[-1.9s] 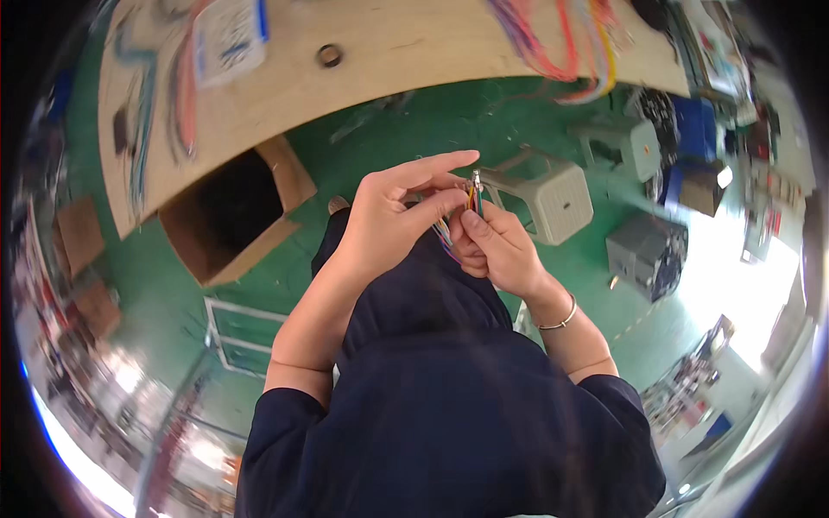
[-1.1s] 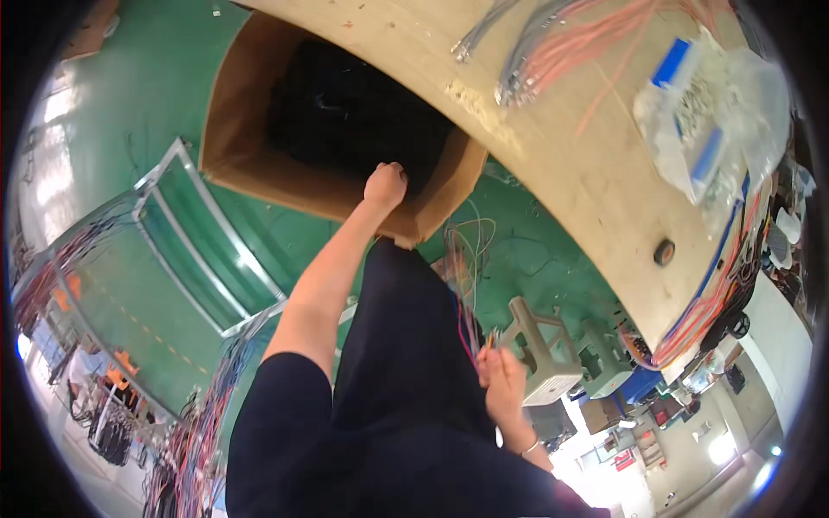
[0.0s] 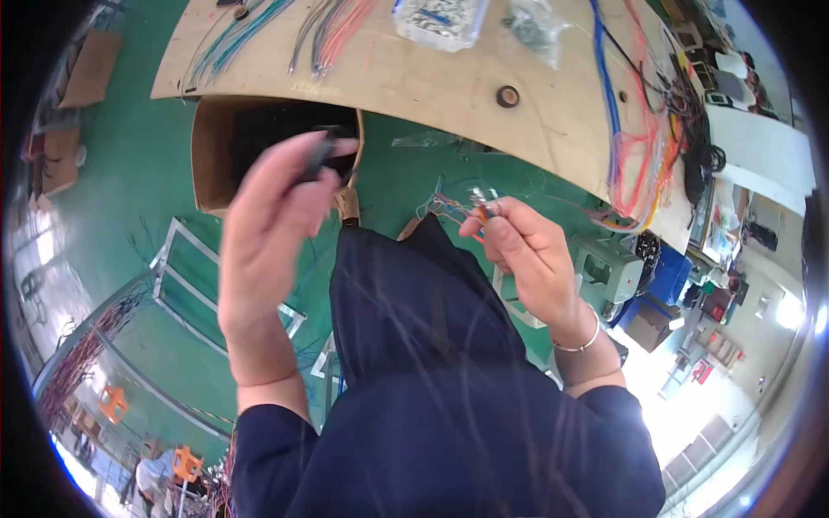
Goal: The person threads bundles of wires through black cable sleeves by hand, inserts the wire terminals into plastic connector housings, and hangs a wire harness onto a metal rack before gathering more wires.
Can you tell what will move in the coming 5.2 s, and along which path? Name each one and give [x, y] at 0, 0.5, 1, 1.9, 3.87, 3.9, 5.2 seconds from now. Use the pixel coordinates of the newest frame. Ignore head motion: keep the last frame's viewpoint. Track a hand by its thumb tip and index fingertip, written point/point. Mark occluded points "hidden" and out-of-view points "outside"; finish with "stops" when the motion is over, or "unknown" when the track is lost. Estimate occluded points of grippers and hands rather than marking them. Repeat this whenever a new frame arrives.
bundle of multicolored wires: [481, 212] [510, 244] [537, 276] [527, 299] [460, 89] [445, 84] [402, 151]
black cable sleeve: [320, 153] [489, 267] [495, 289] [492, 298] [231, 46] [228, 37] [336, 106]
left hand: [318, 183]/[327, 132] [485, 278]/[521, 231] [494, 307]/[505, 281] [486, 316]/[503, 288] [397, 126]/[436, 100] [382, 119]/[420, 94] [373, 140]/[377, 140]
right hand: [506, 220]/[476, 231] [510, 281]/[485, 277] [550, 294]/[531, 282] [536, 318]/[521, 310] [462, 92]/[441, 98] [443, 87]/[425, 93] [435, 136]/[426, 138]

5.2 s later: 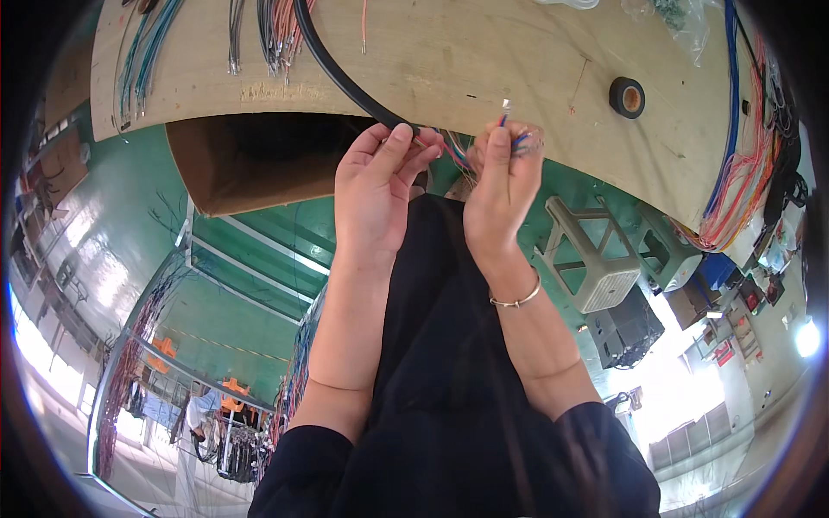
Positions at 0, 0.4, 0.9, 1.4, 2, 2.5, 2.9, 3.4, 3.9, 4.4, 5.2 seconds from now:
bundle of multicolored wires: [456, 152] [450, 151] [466, 147] [443, 137] [439, 134] [446, 134] [453, 130] [441, 134] [444, 133] [439, 132] [451, 122]
black cable sleeve: [339, 78] [345, 79] [352, 77] [337, 70] [335, 73] [341, 70] [340, 70] [330, 69] stops
left hand: [408, 130]/[414, 126] [406, 126]/[420, 126] [423, 135]/[426, 131] [419, 121]/[426, 113] [400, 122]/[422, 115] [416, 127]/[435, 118] [424, 128]/[434, 117] [405, 114]/[417, 110] stops
right hand: [510, 132]/[495, 129] [461, 162]/[462, 160] [446, 146]/[458, 134] [472, 120]/[473, 91] [469, 154]/[472, 148] [465, 143]/[470, 130] [457, 141]/[456, 108] [494, 147]/[486, 142] [476, 148]/[487, 145] [471, 147]/[478, 139] [449, 128]/[448, 113]

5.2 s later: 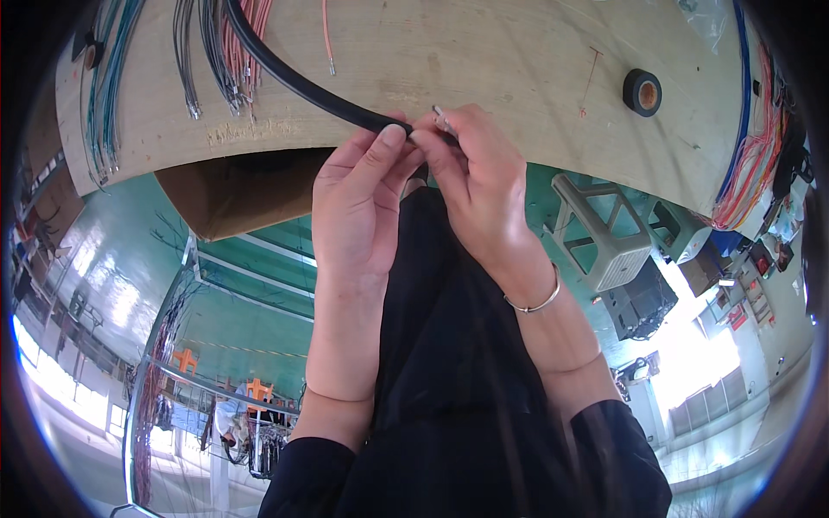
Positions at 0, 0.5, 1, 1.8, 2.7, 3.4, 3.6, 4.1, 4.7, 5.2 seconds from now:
bundle of multicolored wires: [443, 127] [418, 137] [411, 137] hidden hidden [411, 103] [491, 245] [494, 211] [563, 309] [586, 357]
black cable sleeve: [298, 83] [290, 77] [292, 77] [267, 24] outside hidden hidden hidden hidden hidden
left hand: [394, 135]/[405, 119] [378, 127]/[392, 116] [381, 130]/[397, 120] [379, 110]/[384, 96] [357, 31]/[366, 34] [192, 28]/[267, 86] [221, 68]/[307, 140] [195, 295]/[357, 311] outside/[576, 445] unknown
right hand: [441, 134]/[438, 117] [453, 155]/[451, 143] [447, 152]/[451, 143] [396, 120]/[414, 116] [398, 51]/[403, 65] [447, 97]/[431, 135] [475, 98]/[434, 143] [552, 205]/[479, 229] [652, 278]/[564, 286] [649, 357]/[559, 333]

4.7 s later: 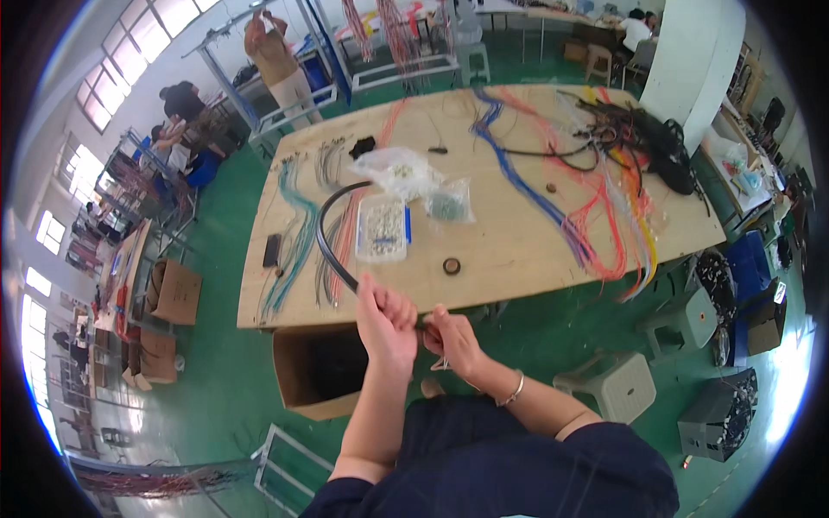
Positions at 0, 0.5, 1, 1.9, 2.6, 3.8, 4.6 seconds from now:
bundle of multicolored wires: [435, 347] [420, 331] [413, 335] [467, 354] [563, 321] [528, 254] [438, 261]
black cable sleeve: [324, 249] [317, 240] [318, 268] [408, 276] [533, 216] [503, 330] hidden
left hand: [365, 273]/[381, 307] [343, 263]/[359, 296] [340, 269]/[363, 292] [424, 292]/[442, 328] [547, 226]/[556, 260] [444, 399]/[446, 385] [421, 256]/[422, 248]
right hand: [445, 305]/[440, 345] [447, 318]/[437, 357] [436, 337]/[455, 354] [473, 358]/[478, 363] [567, 331]/[561, 343] [529, 207]/[520, 217] [436, 266]/[430, 274]

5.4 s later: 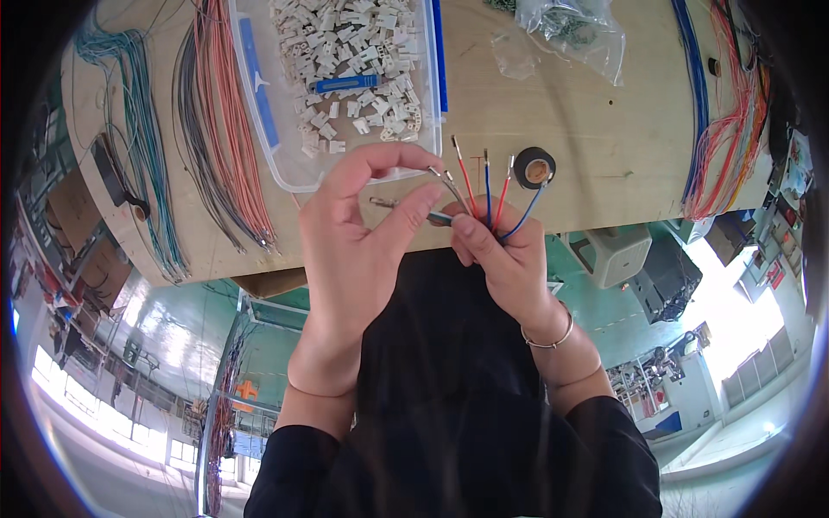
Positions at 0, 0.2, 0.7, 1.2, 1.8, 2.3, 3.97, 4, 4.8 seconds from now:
bundle of multicolored wires: [482, 210] [467, 211] [477, 210] [512, 194] [500, 204] [500, 211] [492, 216] [491, 215] [500, 220]
white plastic connector housing: hidden hidden hidden hidden [380, 112] [422, 171] [434, 192] [435, 193] [428, 203]
left hand: [437, 192]/[431, 159] [446, 199]/[436, 172] [433, 200]/[427, 183] [411, 171]/[405, 154] [401, 126]/[395, 102] [418, 166]/[417, 151] [435, 191]/[421, 179] [436, 195]/[422, 183] [374, 117]/[374, 101]
right hand: [469, 223]/[450, 219] [459, 230]/[440, 225] [463, 217]/[451, 204] [504, 189]/[498, 185] [479, 203]/[473, 204] [470, 208]/[469, 212] [464, 217]/[461, 211] stops

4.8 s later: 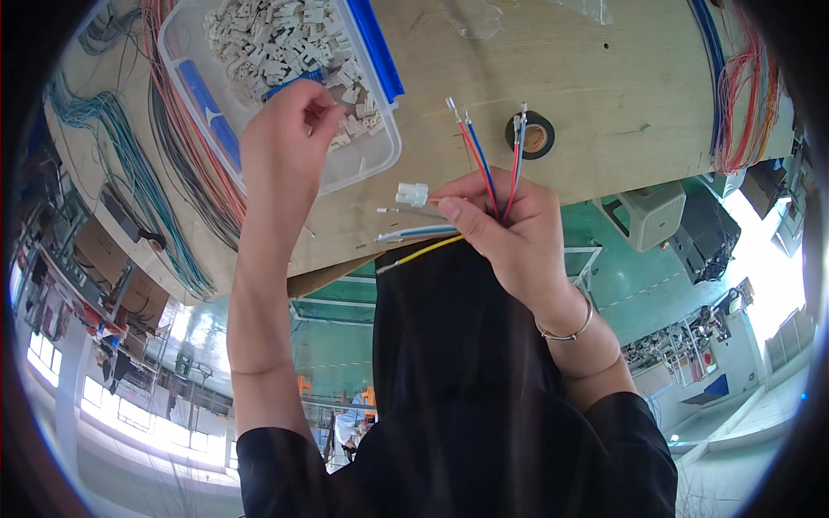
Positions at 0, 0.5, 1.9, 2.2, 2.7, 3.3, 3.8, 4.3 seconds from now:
bundle of multicolored wires: [495, 201] [506, 216] [543, 212] [545, 221] [533, 228] [528, 216] [527, 212] [538, 221]
white plastic connector housing: [412, 194] [430, 214] [563, 150] [575, 161] [560, 175] [541, 157] [536, 157] [563, 173]
white plastic connector housing: hidden [414, 174] [446, 222] [444, 218] [451, 222] [459, 207] [448, 225] [442, 214]
left hand: [345, 114]/[342, 98] [427, 184]/[441, 166] [437, 231]/[445, 208] [445, 224]/[442, 214] [449, 225]/[453, 216] [453, 217]/[458, 186] [451, 208]/[455, 187] [430, 200]/[422, 178]
right hand: [457, 206]/[450, 203] [456, 234]/[453, 212] [497, 225]/[500, 228] [494, 224]/[499, 225] [481, 231]/[482, 228] [478, 221]/[478, 217] [483, 227]/[477, 209] [504, 215]/[501, 218]

